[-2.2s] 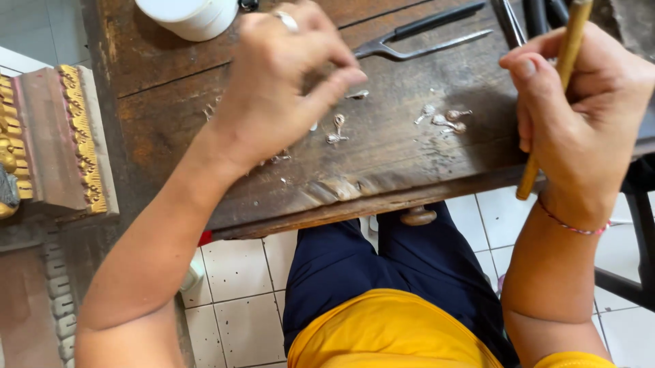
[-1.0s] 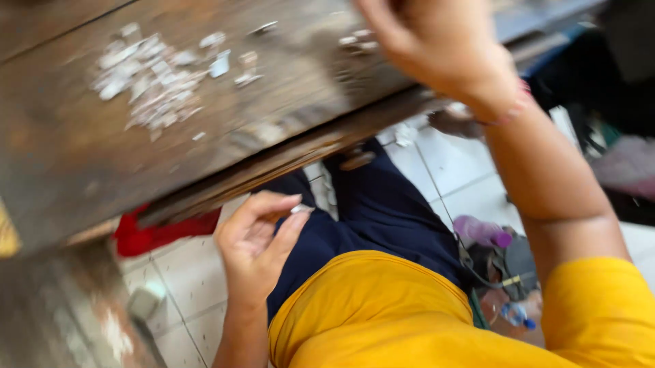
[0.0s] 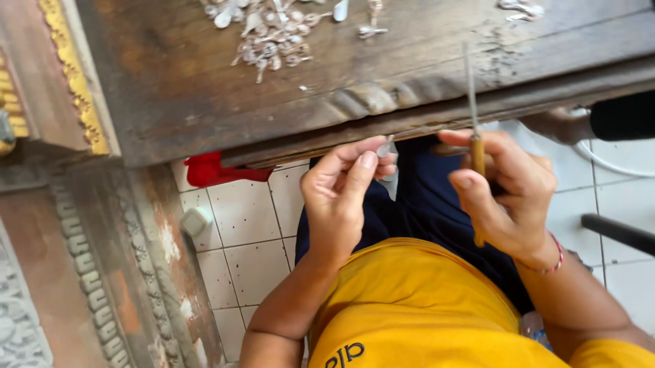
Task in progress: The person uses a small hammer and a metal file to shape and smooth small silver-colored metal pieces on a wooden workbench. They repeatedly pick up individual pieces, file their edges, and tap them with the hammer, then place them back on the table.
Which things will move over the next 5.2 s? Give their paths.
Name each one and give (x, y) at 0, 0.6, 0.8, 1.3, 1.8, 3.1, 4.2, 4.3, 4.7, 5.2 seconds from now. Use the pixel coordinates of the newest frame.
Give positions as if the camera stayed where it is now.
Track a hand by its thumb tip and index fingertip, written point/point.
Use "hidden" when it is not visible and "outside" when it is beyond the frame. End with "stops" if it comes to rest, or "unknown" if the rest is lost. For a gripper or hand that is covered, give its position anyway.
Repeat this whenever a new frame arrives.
metal file with wooden handle: (477, 145) (432, 172) (426, 166) (388, 131) (397, 104) (433, 165) (407, 118) (422, 119) (409, 110) (415, 161)
small silver metal piece: (386, 147) (366, 127) (371, 125) (365, 126) (366, 125) (366, 124) (365, 121) (367, 126) (377, 141) (366, 124)
left hand: (368, 157)/(380, 143) (366, 138)/(357, 133) (369, 133)/(366, 133) (364, 128)/(368, 147) (365, 127)/(365, 152) (355, 137)/(363, 152) (359, 134)/(360, 149) (359, 136)/(364, 148) (373, 149)/(372, 142) (364, 137)/(361, 138)
right hand: (459, 171)/(450, 136) (437, 192)/(438, 161) (431, 187)/(432, 157) (412, 161)/(397, 140) (427, 142)/(415, 112) (440, 187)/(431, 160) (415, 149)/(405, 106) (409, 144)/(412, 98) (393, 134)/(391, 137) (419, 183)/(414, 147)

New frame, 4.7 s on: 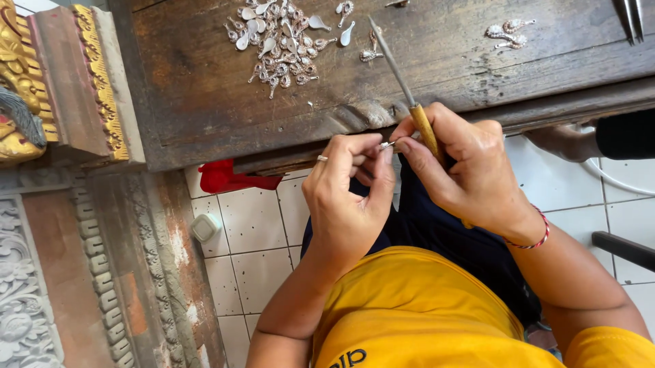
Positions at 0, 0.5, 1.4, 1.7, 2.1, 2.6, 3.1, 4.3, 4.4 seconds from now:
metal file with wooden handle: (419, 117) (423, 166) (398, 137) (417, 157) (429, 144) (406, 149) (410, 148) (402, 148) (420, 167)
small silver metal piece: (387, 145) (377, 129) stops
left hand: (382, 153)/(381, 146) (374, 142)/(371, 142) stops
right hand: (402, 140)/(400, 142) (425, 188)/(422, 152) (425, 164)/(407, 143) (435, 184)/(418, 157) (448, 175)/(435, 146) (436, 181)/(415, 153) (440, 178)/(415, 150) (428, 183)/(413, 151) (436, 197)/(422, 164)

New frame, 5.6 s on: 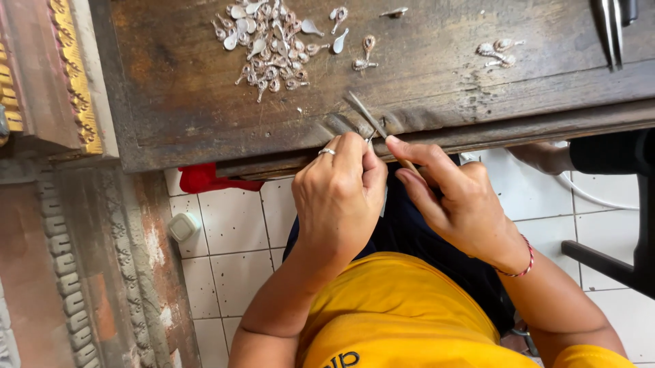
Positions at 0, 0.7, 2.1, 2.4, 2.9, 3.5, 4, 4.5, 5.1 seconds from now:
metal file with wooden handle: (400, 154) (406, 158) (417, 147) (408, 143) (404, 179) (387, 168) (392, 156) (403, 177) (408, 136)
small silver metal piece: (368, 139) (369, 137) (382, 166) (373, 158) (370, 144) (370, 141) (368, 141) (372, 144) (376, 158)
left hand: (363, 149)/(362, 160) (362, 150)/(362, 161) (378, 179)/(371, 189) (371, 169)/(368, 177) (368, 147)/(364, 159) (367, 144)/(362, 169) (364, 150)/(359, 167) (368, 149)/(362, 164) (374, 168)/(370, 174)
right hand: (405, 179)/(395, 146) (412, 182)/(397, 151) (398, 166)/(398, 164) (384, 162)/(386, 164) (411, 189)/(404, 161) (391, 181)/(383, 154) (397, 172)/(381, 141) (407, 193)/(393, 165) (384, 154)/(383, 158)

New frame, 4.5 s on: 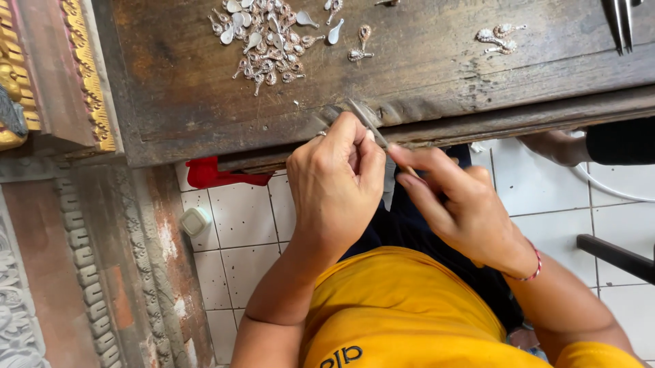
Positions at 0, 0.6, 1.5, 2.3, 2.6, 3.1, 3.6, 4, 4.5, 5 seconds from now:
metal file with wooden handle: (403, 166) (406, 123) (400, 179) (426, 157) (411, 178) (398, 158) (388, 149) (388, 135) (406, 136) (411, 165)
small silver metal piece: (369, 132) (374, 146) (366, 130) (367, 129) (367, 128) (367, 129) (367, 130) (367, 139) (366, 151) (366, 130)
left hand: (366, 137)/(360, 153) (371, 156)/(367, 162) (366, 134)/(367, 152) (365, 138)/(356, 160) (364, 139)/(360, 157) (364, 138)/(359, 159) (363, 138)/(356, 158) (366, 157)/(354, 169) (368, 158)/(369, 160) (367, 138)/(374, 142)
right hand: (407, 182)/(393, 154) (382, 143)/(381, 146) (404, 189)/(396, 162) (427, 169)/(416, 137) (413, 190)/(403, 165) (400, 179)/(390, 149) (407, 187)/(393, 152) (380, 152)/(378, 142) (382, 152)/(382, 153) (409, 180)/(413, 140)

